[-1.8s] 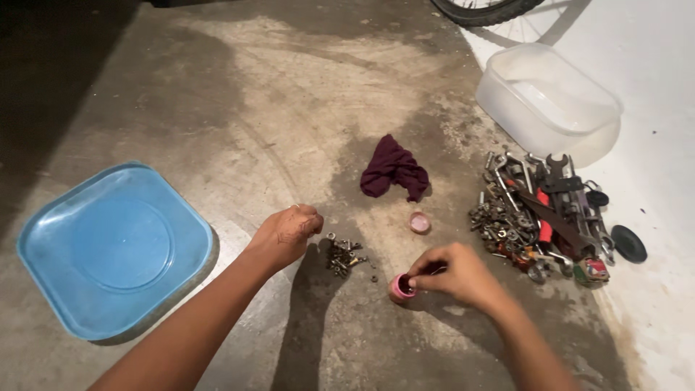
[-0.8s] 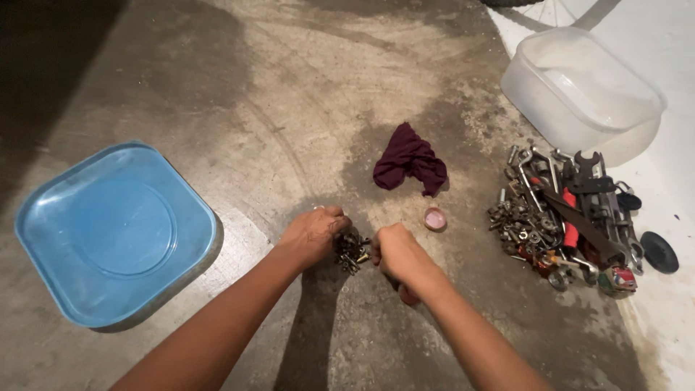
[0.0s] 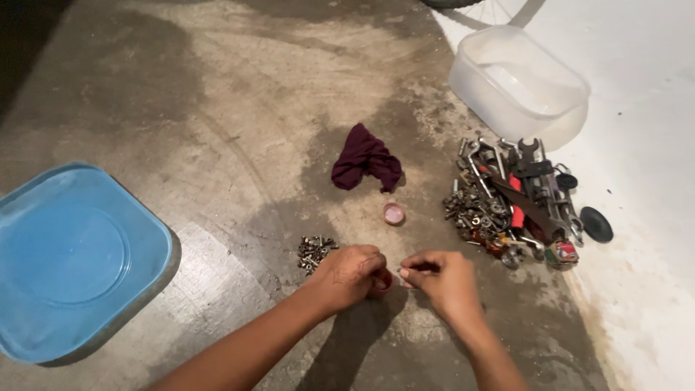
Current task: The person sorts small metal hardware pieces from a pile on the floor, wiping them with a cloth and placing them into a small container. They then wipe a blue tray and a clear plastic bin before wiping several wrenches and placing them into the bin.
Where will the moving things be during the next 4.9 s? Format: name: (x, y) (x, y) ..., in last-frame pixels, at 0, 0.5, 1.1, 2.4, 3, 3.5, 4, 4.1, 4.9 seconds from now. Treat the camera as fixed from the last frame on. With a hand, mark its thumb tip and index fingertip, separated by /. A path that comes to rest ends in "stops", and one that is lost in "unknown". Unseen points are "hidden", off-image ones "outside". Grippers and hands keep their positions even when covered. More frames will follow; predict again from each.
left hand: (375, 286)/(372, 282) (353, 248)/(358, 241) (282, 196)/(296, 189) (315, 234)/(308, 232) (308, 224)/(299, 235) (307, 235)/(309, 236) (319, 286)/(292, 224) (320, 287)/(294, 225) (316, 274)/(287, 227)
right hand: (403, 272)/(403, 265) (385, 263)/(388, 253) (382, 160)/(383, 147) (352, 235)/(354, 219) (391, 263)/(389, 250) (384, 263)/(377, 253) (347, 237)/(345, 229) (345, 224)/(340, 220) (356, 234)/(353, 225)

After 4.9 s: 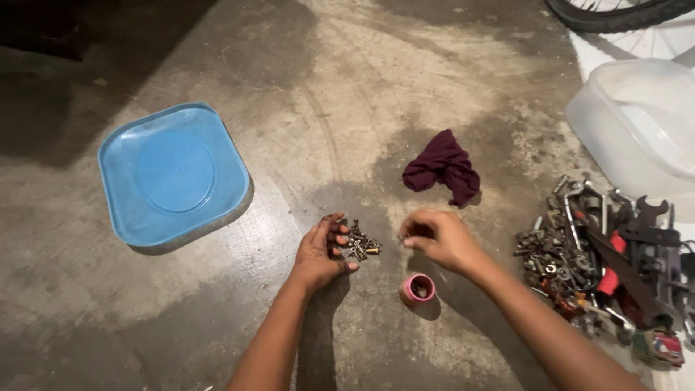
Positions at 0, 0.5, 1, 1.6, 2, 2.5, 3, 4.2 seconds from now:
left hand: (357, 269)/(344, 216) (359, 272)/(347, 221) (353, 251)/(349, 223) (351, 255)/(348, 226) (351, 251)/(345, 224) (352, 250)/(346, 225) (357, 254)/(344, 218) (309, 281)/(318, 216)
right hand: (407, 244)/(407, 234) (431, 296)/(421, 289) (377, 267)/(366, 232) (392, 251)/(389, 240) (404, 240)/(403, 230) (430, 289)/(428, 277) (421, 283)/(412, 269) (415, 258)/(409, 251)

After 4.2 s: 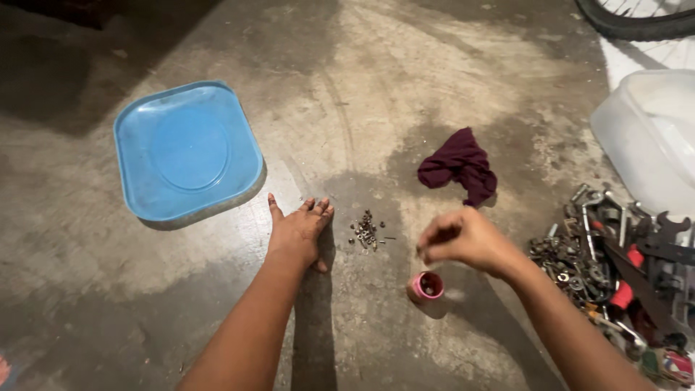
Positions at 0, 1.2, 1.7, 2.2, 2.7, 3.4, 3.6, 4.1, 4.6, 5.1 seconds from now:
small pink jar: (426, 288) (426, 288) (426, 288) (426, 288) (426, 288) (398, 295) (364, 280) (265, 221) stops
bunch of small screws and nuts: (366, 231) (366, 231) (366, 231) (351, 237) (352, 242) stops
left hand: (318, 269)/(330, 206) (362, 241)/(384, 196) (319, 159)/(375, 123) (266, 196)/(306, 158) (287, 220)/(303, 181) (407, 310)/(409, 289) (374, 288)/(373, 268) (287, 242)/(279, 210) (289, 243)/(281, 213) (290, 242)/(287, 210)
right hand: (427, 255)/(421, 248) (420, 241)/(420, 224) (399, 122)/(396, 109) (359, 224)/(333, 216) (385, 250)/(375, 235) (411, 297)/(416, 285) (380, 281)/(379, 264) (371, 256)/(366, 235) (393, 258)/(392, 249) (347, 225)/(352, 222)

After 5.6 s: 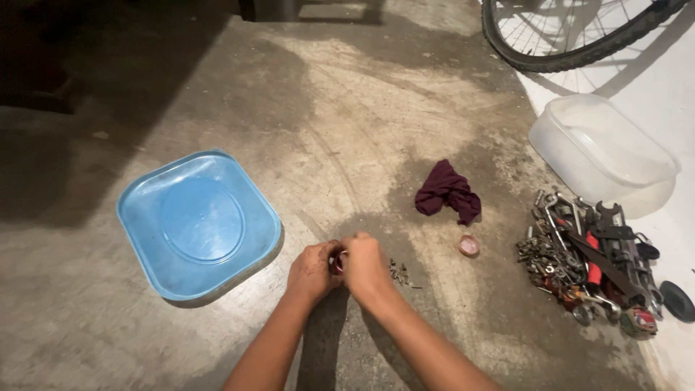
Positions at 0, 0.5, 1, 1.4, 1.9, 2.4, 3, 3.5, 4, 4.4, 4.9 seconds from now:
bunch of small screws and nuts: (401, 275) (401, 275) (401, 275) (401, 275) (401, 275) (399, 282) (399, 292) (399, 292) (399, 292) hidden hidden
right hand: (349, 257)/(344, 249) (405, 286)/(394, 269) (404, 270)/(407, 268) (349, 261)/(349, 252) (390, 261)/(382, 253) (381, 289)/(368, 267) (377, 264)/(377, 256) (344, 269)/(337, 259) (397, 262)/(396, 252) (402, 320)/(386, 289) (408, 303)/(402, 296)

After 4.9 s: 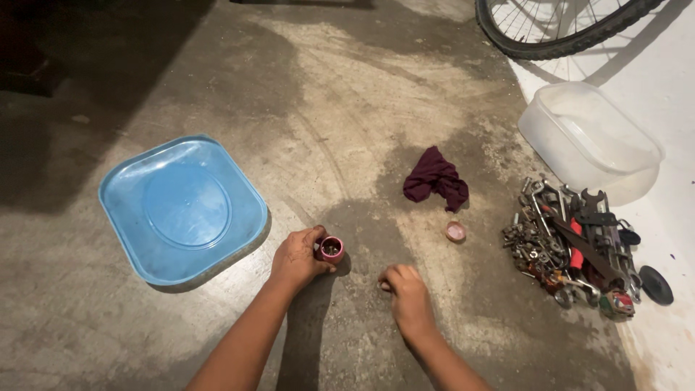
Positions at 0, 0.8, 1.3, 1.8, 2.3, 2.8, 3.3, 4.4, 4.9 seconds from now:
small pink jar: (330, 250) (329, 252) (320, 253) (327, 251) (329, 249) (327, 252) (371, 238) (387, 230) (331, 229)
small round pink jar lid: (455, 231) (455, 231) (455, 231) (455, 231) (455, 231) (455, 231) (400, 221) hidden (340, 219)
left hand: (332, 272)/(324, 239) (331, 275)/(323, 245) (324, 267)/(324, 241) (329, 273)/(322, 242) (328, 271)/(322, 238) (329, 273)/(325, 244) (376, 250)/(374, 225) (400, 247)/(385, 234) (338, 237)/(332, 217)
right hand: (391, 285)/(384, 279) (350, 247)/(358, 245) (329, 254)/(323, 249) (380, 290)/(385, 286) (358, 263)/(361, 259) (417, 237)/(415, 220) (393, 227)/(402, 220) (396, 210)/(410, 229) (413, 180)/(412, 166)

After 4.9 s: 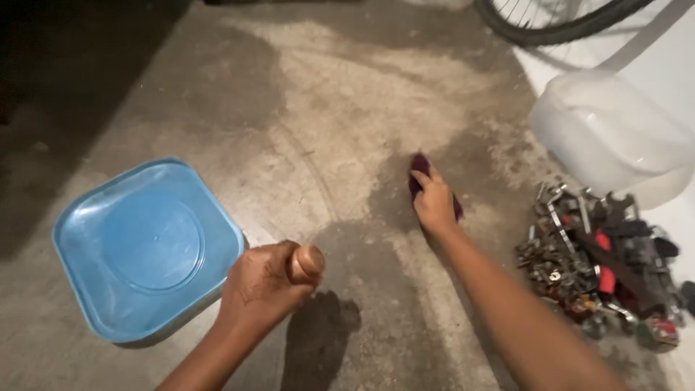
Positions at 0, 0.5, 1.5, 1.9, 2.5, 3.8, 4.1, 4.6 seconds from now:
small pink jar: (301, 270) (281, 259) (296, 283) (340, 284) (349, 324) (321, 287) (320, 286) (342, 285)
small round pink jar lid: (309, 260) (290, 248) (303, 276) hidden hidden hidden hidden hidden
maroon cloth: (430, 187) (416, 252) (470, 195) stops
left hand: (310, 280)/(302, 254) (308, 265)/(290, 246) (315, 300)/(303, 273) (342, 292)/(340, 278) outside/(369, 372) (344, 320)/(341, 285) (341, 321)/(339, 284) (360, 319)/(356, 283)
right hand: (406, 188)/(406, 171) (442, 273)/(429, 268) (349, 258)/(343, 263) (348, 246)/(362, 273) (357, 341)/(382, 333) (528, 299)/(533, 298) (557, 329)/(561, 326) (362, 289)/(364, 280)

